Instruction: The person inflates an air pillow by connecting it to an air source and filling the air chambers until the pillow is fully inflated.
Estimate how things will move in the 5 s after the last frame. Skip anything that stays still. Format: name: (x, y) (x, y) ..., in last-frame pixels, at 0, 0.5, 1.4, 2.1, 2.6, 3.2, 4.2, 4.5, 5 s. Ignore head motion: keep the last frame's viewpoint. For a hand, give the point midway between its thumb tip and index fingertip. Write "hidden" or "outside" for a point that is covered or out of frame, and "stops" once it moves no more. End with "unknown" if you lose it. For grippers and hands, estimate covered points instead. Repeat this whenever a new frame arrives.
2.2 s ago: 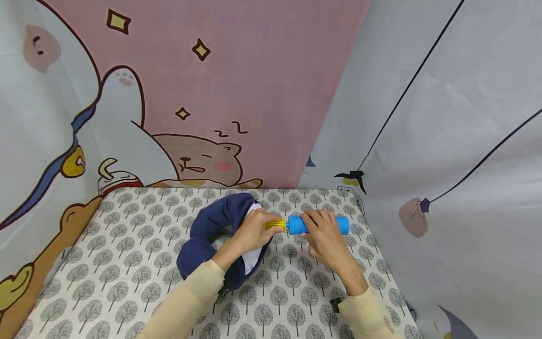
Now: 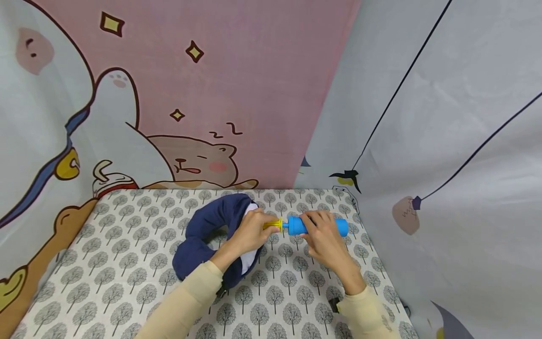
blue hand pump with yellow nozzle: (302, 225) (302, 225) (319, 223) (303, 225) (304, 224) (324, 224) (311, 226) (304, 226) (305, 227)
right hand: (306, 227) (307, 227) (334, 223) (307, 226) (309, 225) (343, 224) (318, 226) (308, 228) (312, 228)

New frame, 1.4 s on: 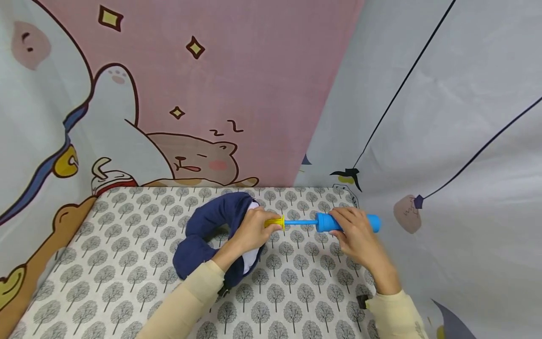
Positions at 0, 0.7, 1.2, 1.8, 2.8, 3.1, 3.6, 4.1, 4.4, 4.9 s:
blue hand pump with yellow nozzle: (320, 222) (304, 224) (305, 223) (326, 223) (312, 225) (305, 225) (306, 226) (327, 224) (331, 222) (317, 223)
right hand: (336, 222) (309, 225) (310, 224) (344, 223) (319, 225) (310, 227) (313, 227) (345, 224) (351, 221) (330, 222)

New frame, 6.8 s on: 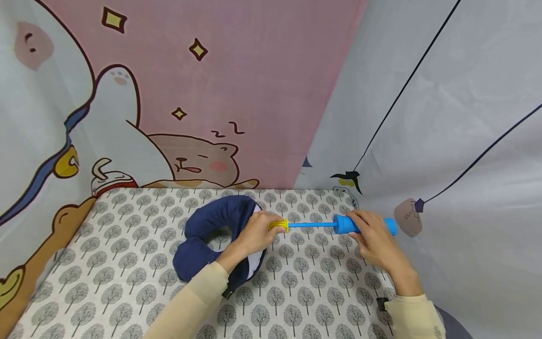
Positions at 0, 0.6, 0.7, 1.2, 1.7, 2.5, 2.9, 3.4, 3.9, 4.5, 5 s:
blue hand pump with yellow nozzle: (332, 224) (320, 225) (317, 225) (310, 227) (303, 227) (302, 226) (303, 231) stops
left hand: (293, 227) (291, 225) (291, 225) (292, 227) (292, 227) (293, 227) (295, 230) (294, 232) (279, 225) (264, 226) (258, 229)
right hand: (353, 224) (333, 225) (329, 226) (317, 226) (306, 228) (301, 228) (293, 230) stops

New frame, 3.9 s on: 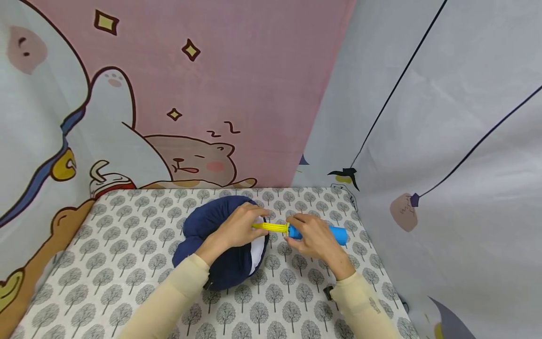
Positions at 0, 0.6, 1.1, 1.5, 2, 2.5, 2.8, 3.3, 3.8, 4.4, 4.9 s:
blue hand pump with yellow nozzle: (300, 231) (300, 230) (299, 230) (299, 230) (299, 231) (299, 229) (300, 228) (300, 228) (299, 234) (317, 227) (337, 221)
left hand: (276, 223) (261, 224) (256, 228) stops
right hand: (292, 230) (292, 231) (290, 231) (290, 230) (290, 231) (291, 230) (291, 228) (292, 227) (295, 242) (311, 224) (333, 214)

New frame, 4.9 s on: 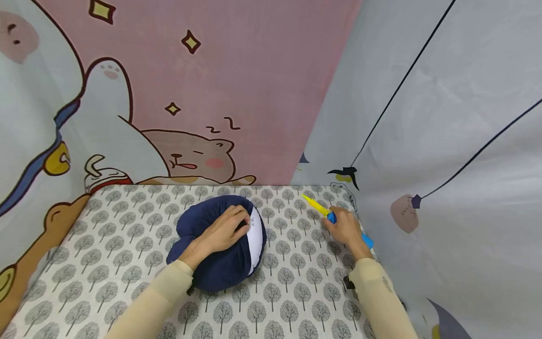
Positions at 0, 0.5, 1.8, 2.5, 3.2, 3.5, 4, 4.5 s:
right hand: (333, 213) (331, 215) (308, 211) (268, 218) (261, 222) stops

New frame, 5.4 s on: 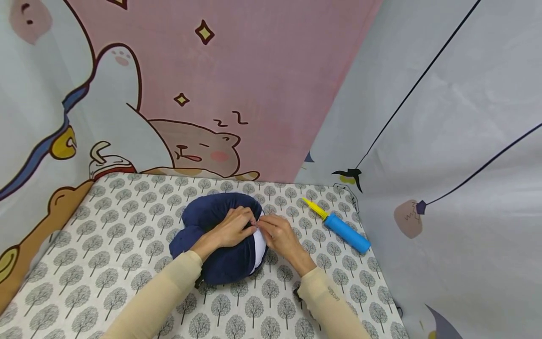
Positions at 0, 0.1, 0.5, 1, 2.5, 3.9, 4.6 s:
left hand: (262, 228) (262, 228) (263, 227) (255, 226) (244, 237) (244, 258) (243, 258)
right hand: (263, 225) (263, 225) (264, 227) (263, 228) (263, 233) (271, 235) (273, 230)

